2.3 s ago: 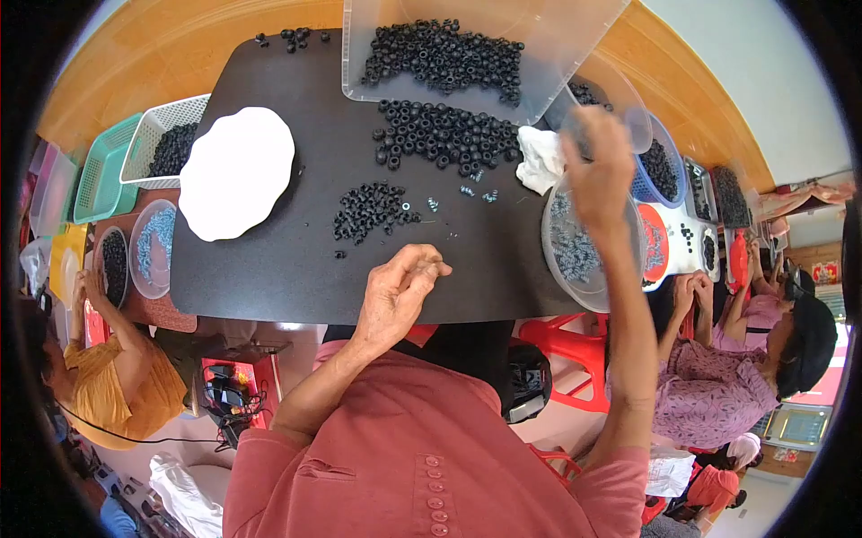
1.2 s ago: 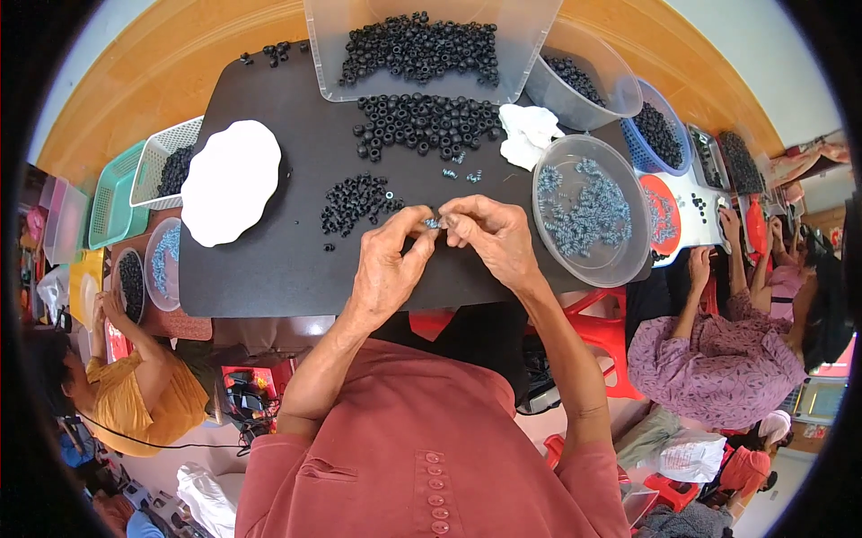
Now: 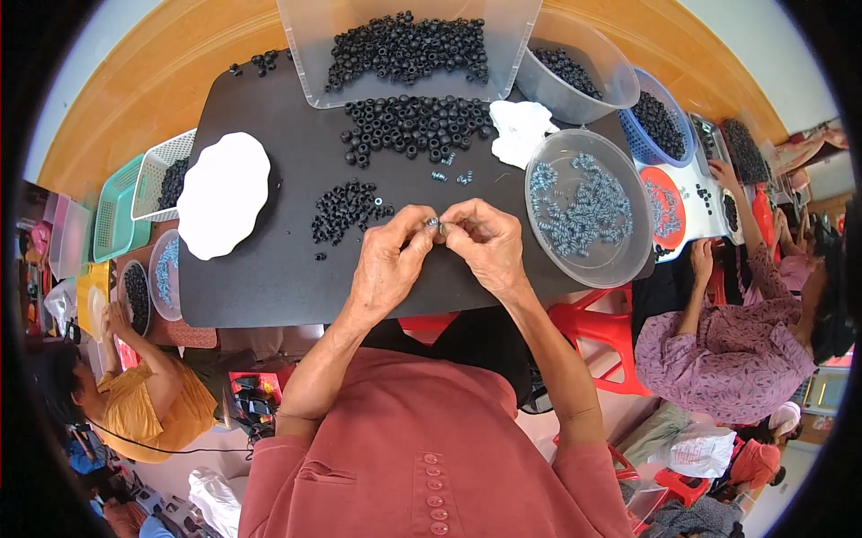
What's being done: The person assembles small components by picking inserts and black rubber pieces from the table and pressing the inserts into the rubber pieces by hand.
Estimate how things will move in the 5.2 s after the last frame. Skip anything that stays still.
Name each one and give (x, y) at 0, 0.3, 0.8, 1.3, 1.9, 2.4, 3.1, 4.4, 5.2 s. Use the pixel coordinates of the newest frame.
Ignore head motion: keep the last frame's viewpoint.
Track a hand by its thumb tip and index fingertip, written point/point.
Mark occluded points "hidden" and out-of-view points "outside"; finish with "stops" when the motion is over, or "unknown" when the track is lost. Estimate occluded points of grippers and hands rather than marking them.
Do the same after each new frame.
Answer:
small blue coiled insert: (439, 176) (439, 176) (439, 176) (439, 176) (439, 176) (439, 176) (439, 176) (437, 202) (434, 199)
left hand: (428, 230)/(434, 222) (419, 226)/(422, 216) (432, 236)/(433, 222) (428, 226)/(433, 229) (431, 235)/(432, 221) (424, 228)/(428, 219) (423, 241)/(424, 229) (429, 207)/(433, 185) (431, 205)/(435, 194)
right hand: (444, 229)/(442, 223) (445, 226)/(443, 220) (444, 232)/(442, 223) (442, 236)/(443, 225) (447, 230)/(444, 218) (444, 231)/(443, 222) (464, 184)/(460, 173) (444, 210)/(445, 196) (449, 212)/(449, 201)

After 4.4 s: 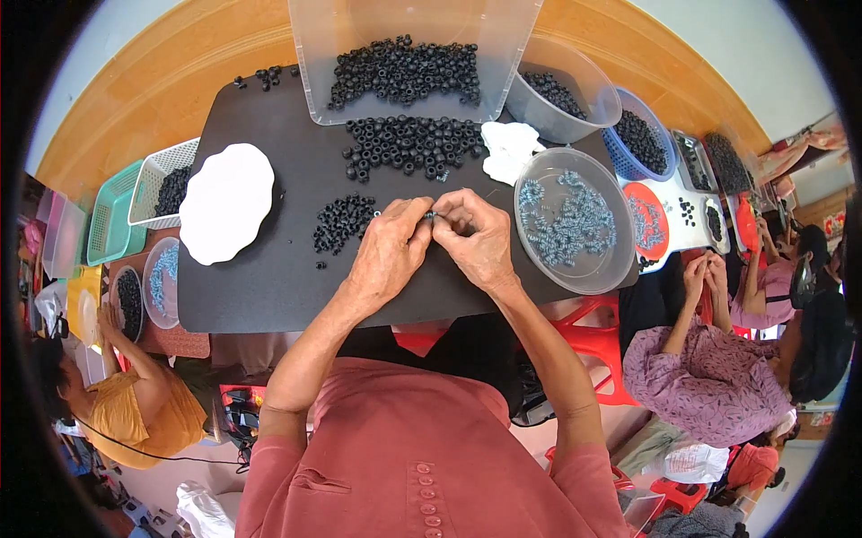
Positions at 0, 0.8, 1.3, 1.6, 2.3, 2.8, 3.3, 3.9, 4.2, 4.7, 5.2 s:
left hand: (424, 220)/(428, 199) (426, 218)/(430, 208) (429, 219)/(431, 212) (423, 217)/(425, 207) (431, 230)/(438, 210) (433, 227)/(434, 212) (434, 228)/(435, 212) (432, 229)/(435, 215) (427, 221)/(431, 222) (429, 225)/(433, 215) (431, 226)/(436, 213)

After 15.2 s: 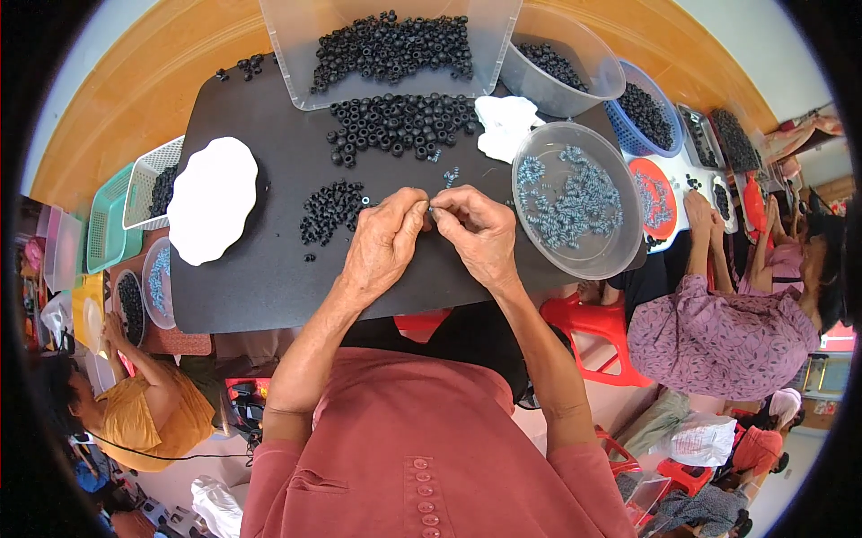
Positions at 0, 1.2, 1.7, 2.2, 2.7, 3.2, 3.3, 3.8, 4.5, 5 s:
left hand: (423, 205)/(425, 202) (425, 211)/(430, 207) (424, 214)/(431, 215) (425, 219)/(431, 199) (426, 218)/(432, 210) (428, 218)/(430, 200) (429, 218)/(432, 200) (432, 215)/(427, 224) (431, 218)/(434, 208) (428, 218)/(433, 202)

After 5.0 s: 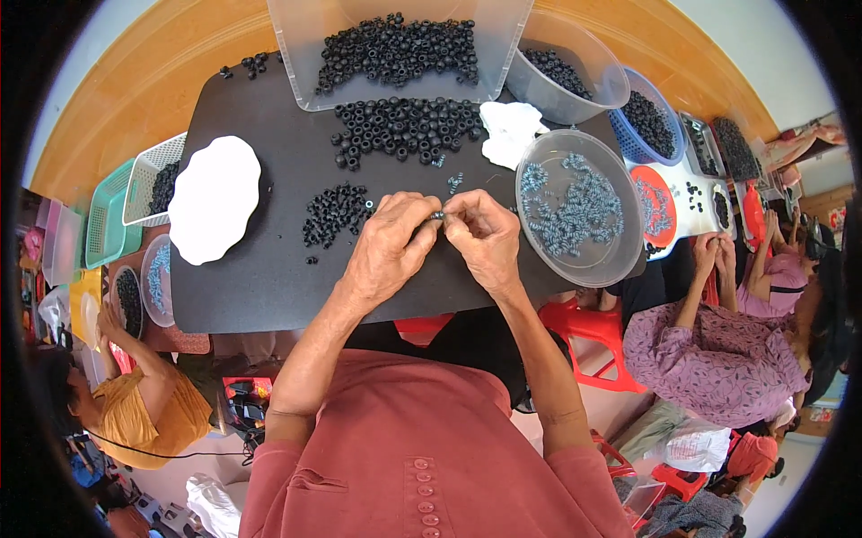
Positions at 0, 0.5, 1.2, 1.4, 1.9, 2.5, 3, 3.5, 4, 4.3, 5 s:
left hand: (430, 224)/(436, 208) (430, 224)/(432, 215) (432, 225)/(432, 209) (430, 223)/(430, 225) (426, 222)/(429, 205) (429, 222)/(431, 209) (428, 227)/(434, 207) (429, 225)/(431, 224) (428, 223)/(432, 208) stops

